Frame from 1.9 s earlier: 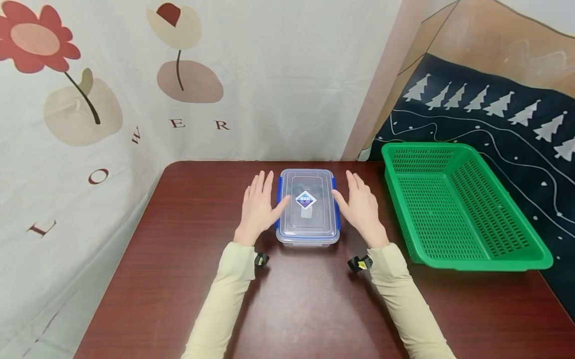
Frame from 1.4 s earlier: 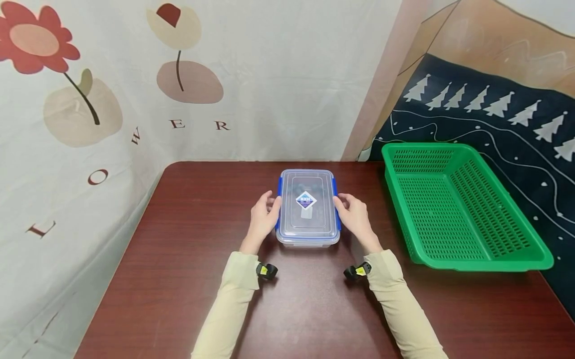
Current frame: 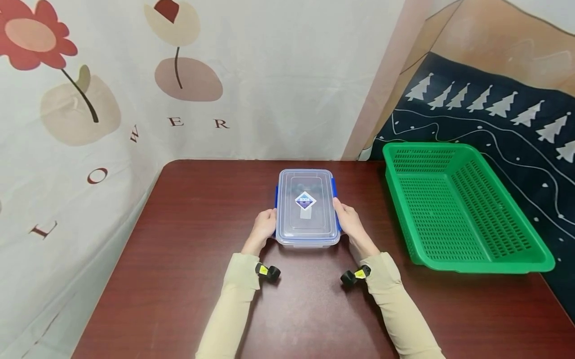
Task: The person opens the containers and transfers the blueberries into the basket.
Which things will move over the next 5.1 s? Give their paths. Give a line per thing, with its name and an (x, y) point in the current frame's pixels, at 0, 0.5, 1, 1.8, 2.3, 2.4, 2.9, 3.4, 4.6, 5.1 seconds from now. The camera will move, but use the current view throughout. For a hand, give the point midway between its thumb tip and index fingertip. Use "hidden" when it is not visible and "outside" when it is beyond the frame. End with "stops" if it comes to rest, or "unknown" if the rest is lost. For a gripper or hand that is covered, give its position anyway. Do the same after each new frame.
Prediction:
clear plastic lid with diamond label: (307, 205) (307, 205) (307, 205) (306, 206) (304, 200) (301, 199) (277, 201) (238, 213) (224, 239) (225, 239)
left hand: (269, 214) (270, 214) (267, 215) (273, 207) (269, 202) (266, 201) (239, 203) (199, 216) (188, 241) (190, 243)
right hand: (326, 203) (327, 203) (329, 215) (326, 206) (324, 200) (322, 200) (298, 201) (261, 215) (240, 250) (239, 253)

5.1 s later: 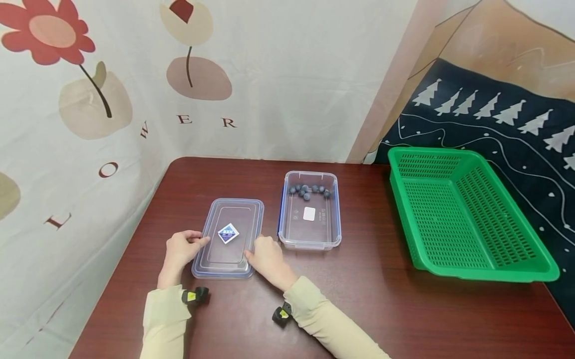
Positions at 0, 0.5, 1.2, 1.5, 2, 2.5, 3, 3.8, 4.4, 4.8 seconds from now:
blueberry: (306, 196) (306, 196) (306, 196) (306, 196) (306, 196) (306, 196) (306, 198) (304, 198) (310, 181) (323, 169)
left hand: (194, 240) (194, 217) (226, 194) (247, 190) (271, 193) (277, 196) stops
right hand: (243, 250) (248, 223) (285, 180) (288, 175) (291, 177) (295, 186) (296, 194) (295, 195) (302, 179) (317, 167)

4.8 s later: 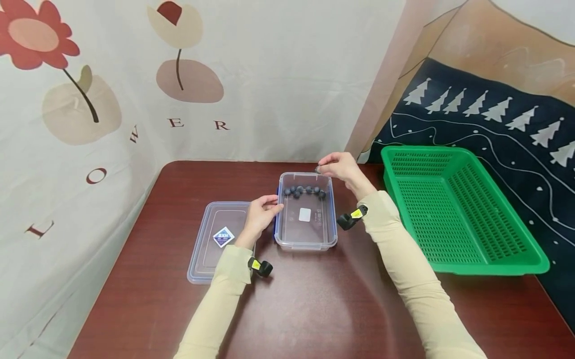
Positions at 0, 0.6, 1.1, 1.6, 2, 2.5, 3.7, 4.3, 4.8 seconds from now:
blueberry: (317, 170) (357, 156) (391, 153) (416, 158) (423, 164) (422, 174) hidden hidden hidden
right hand: (311, 167) (350, 153) (385, 151) (411, 155) (418, 161) (416, 170) (395, 141) (357, 142) (320, 152)

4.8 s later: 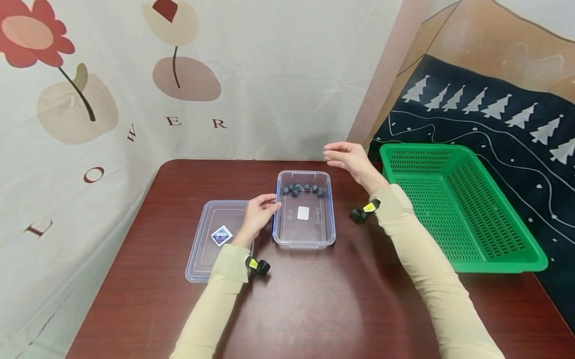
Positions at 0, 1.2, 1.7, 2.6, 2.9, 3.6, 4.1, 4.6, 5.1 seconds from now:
blueberry: (295, 192) (295, 192) (295, 192) (292, 195) (290, 197) (287, 197) (288, 191) (295, 179) (312, 166)
right hand: (318, 150) (285, 182) (287, 189) (281, 195) (279, 197) (278, 198) (280, 193) (289, 181) (306, 167)

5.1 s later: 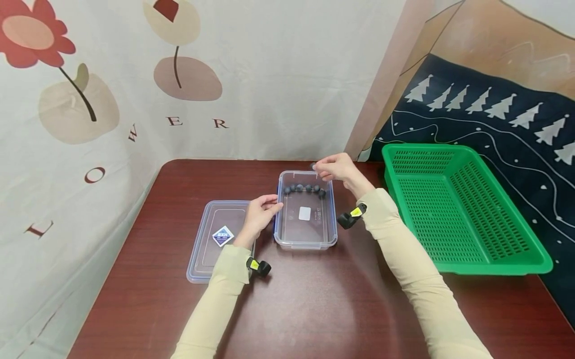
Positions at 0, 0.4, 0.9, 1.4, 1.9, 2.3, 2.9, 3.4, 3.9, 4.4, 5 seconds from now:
blueberry: (314, 167) (334, 156) (367, 151) (402, 149) (424, 156) (426, 164) (425, 172) (415, 212) stops
right hand: (308, 168) (330, 156) (359, 150) (392, 149) (415, 157) (417, 164) (415, 171) (416, 171) (407, 160) (383, 151) (350, 149)

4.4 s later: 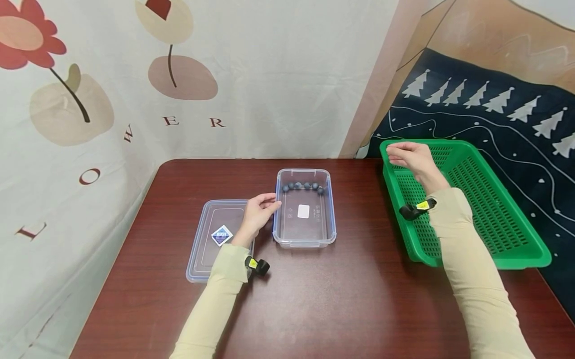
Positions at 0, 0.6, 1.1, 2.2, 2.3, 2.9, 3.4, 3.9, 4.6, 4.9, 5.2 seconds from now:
right hand: (381, 148) (347, 147) (322, 152) (285, 173) (283, 174) (278, 182) (277, 187) (277, 190) stops

